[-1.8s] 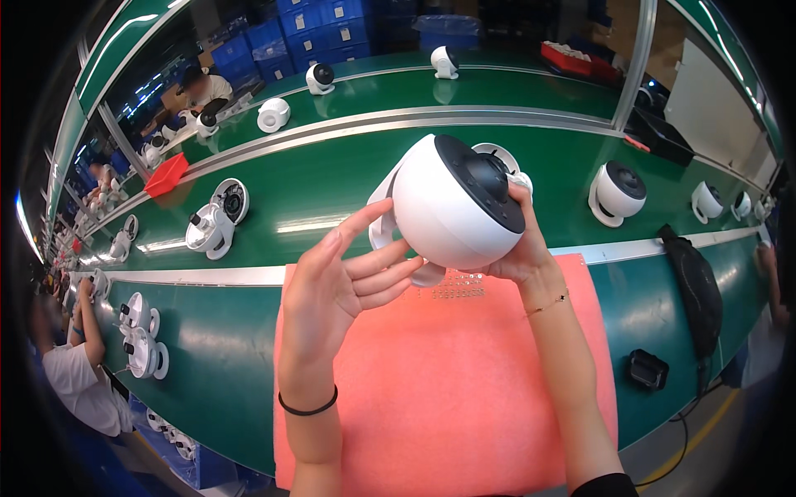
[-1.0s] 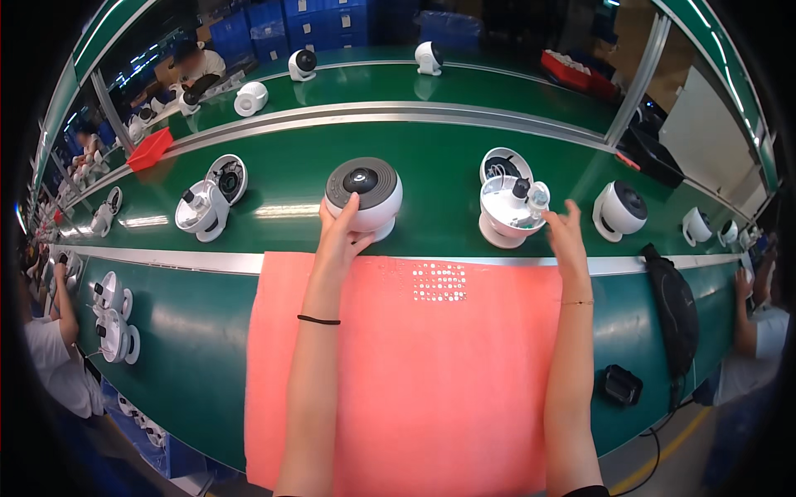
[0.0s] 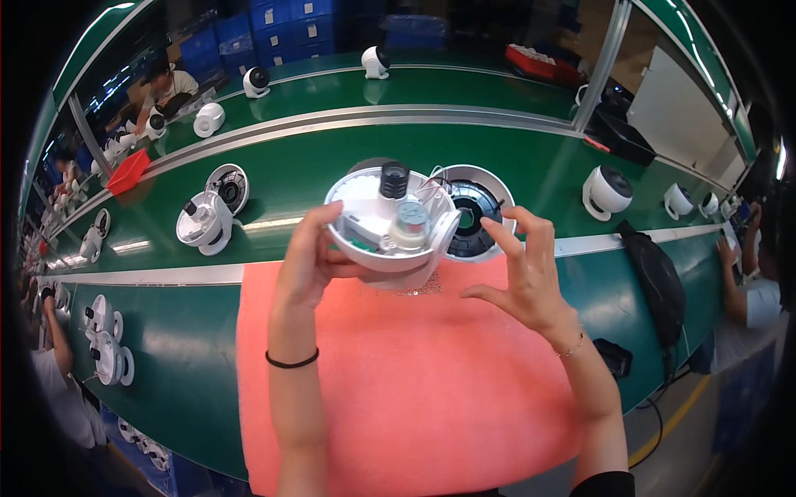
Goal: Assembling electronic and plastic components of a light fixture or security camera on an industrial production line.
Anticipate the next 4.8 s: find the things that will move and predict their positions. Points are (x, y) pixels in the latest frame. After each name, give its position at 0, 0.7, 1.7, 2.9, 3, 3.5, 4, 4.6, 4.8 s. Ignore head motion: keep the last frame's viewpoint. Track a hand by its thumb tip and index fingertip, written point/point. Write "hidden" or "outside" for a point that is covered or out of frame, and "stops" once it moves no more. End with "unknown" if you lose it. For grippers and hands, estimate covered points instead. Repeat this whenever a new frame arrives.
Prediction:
white dome camera with black face: (408, 224) (328, 407) (313, 444) (236, 445) (225, 442) (229, 443) (203, 435) (49, 278) hidden
left hand: (337, 206)/(358, 205) (392, 341)/(397, 352) outside/(319, 491) outside/(227, 483) outside/(219, 481) (233, 492)/(203, 479) (217, 481)/(217, 440) (117, 345)/(125, 277) (83, 263)/(119, 235)
right hand: (479, 280)/(485, 227) (465, 477)/(448, 478) (340, 442)/(310, 398) (253, 426)/(264, 397) (241, 431)/(243, 390) (240, 496)/(197, 474) (213, 432)/(233, 391) (115, 337)/(146, 245) (109, 305)/(122, 207)

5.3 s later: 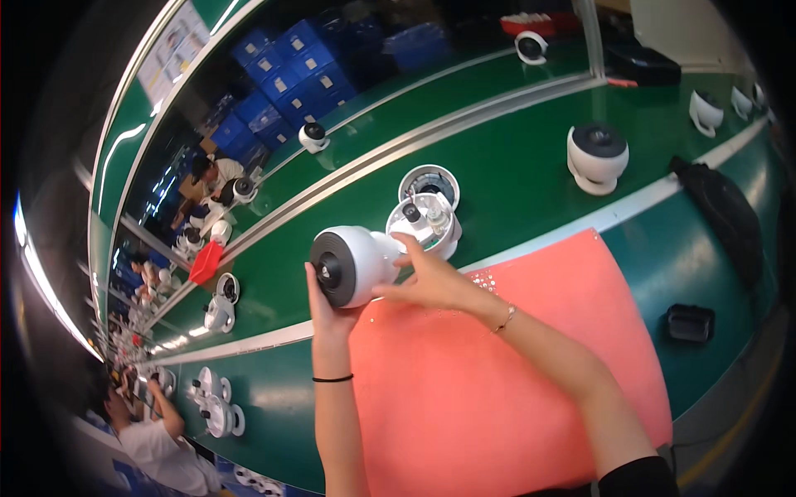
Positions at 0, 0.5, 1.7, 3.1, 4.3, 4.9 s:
white dome camera with black face: (352, 265) (554, 169) stops
white dome camera with black face: (424, 216) (424, 216) (462, 280) (485, 419) (467, 422) (467, 420)
left hand: (304, 265)/(338, 251) (366, 247)/(381, 253) (372, 254)/(391, 248) (464, 463)/(438, 439) (455, 466)/(409, 470) (447, 462)/(422, 447)
right hand: (378, 294)/(399, 233) (439, 207)/(428, 198) (564, 289)/(570, 288) (534, 434)/(529, 394) (489, 416)/(494, 384) (491, 423)/(464, 371)

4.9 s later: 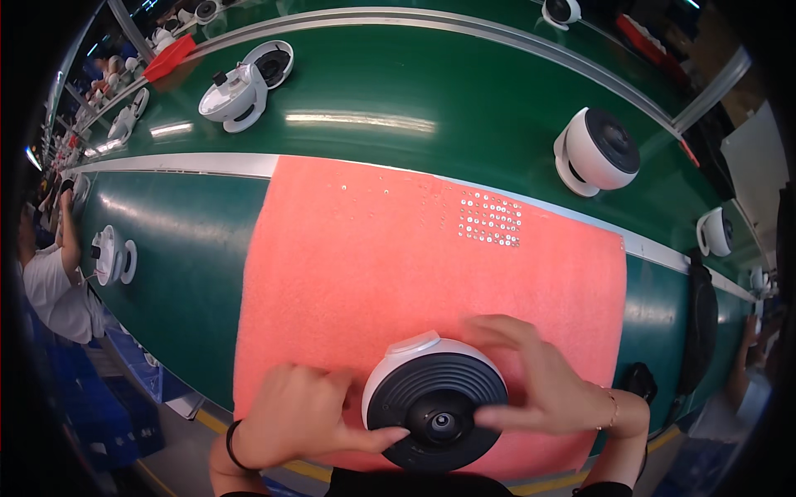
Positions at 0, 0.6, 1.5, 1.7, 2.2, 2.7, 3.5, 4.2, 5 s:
white dome camera with black face: (435, 401) (419, 351) (500, 108) (518, 113) (616, 140) stops
white dome camera with black face: (240, 91) (240, 91) (240, 91) (263, 81) (262, 100) (322, 228) (348, 460) (325, 453) (309, 453)
left hand: (381, 431)/(352, 397) (395, 381)/(369, 232) (266, 76)/(268, 92) (231, 97)/(242, 102) (197, 123)/(231, 117) (201, 161)/(256, 151) (254, 421)/(270, 402) (300, 485)/(262, 436) (298, 476)/(251, 446)
right hand: (472, 426)/(465, 342) (420, 368)/(481, 224) (509, 109)/(510, 115) (512, 121)/(560, 119) (447, 172)/(429, 82) (512, 290)/(509, 307) outside/(399, 450) (376, 478)/(401, 464) (326, 494)/(317, 460)

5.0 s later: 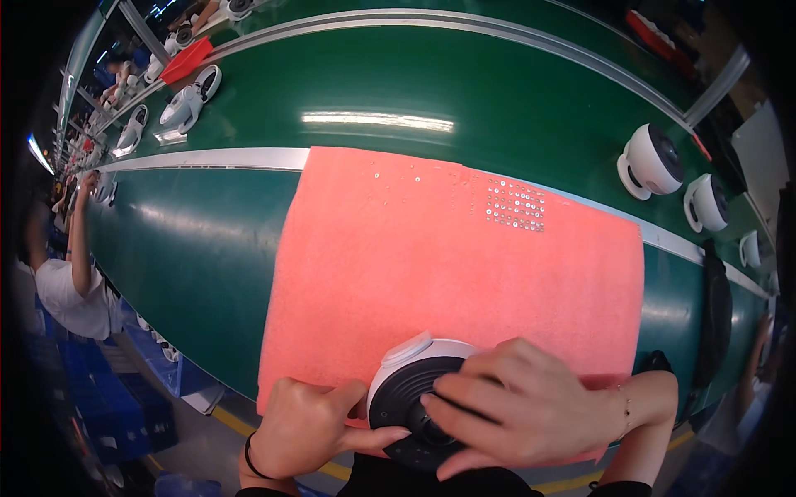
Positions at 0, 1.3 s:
white dome camera with black face: (427, 400) (442, 219)
left hand: (399, 436)/(350, 414) (374, 290)/(372, 162)
right hand: (454, 430)/(451, 394) (460, 311)/(514, 126)

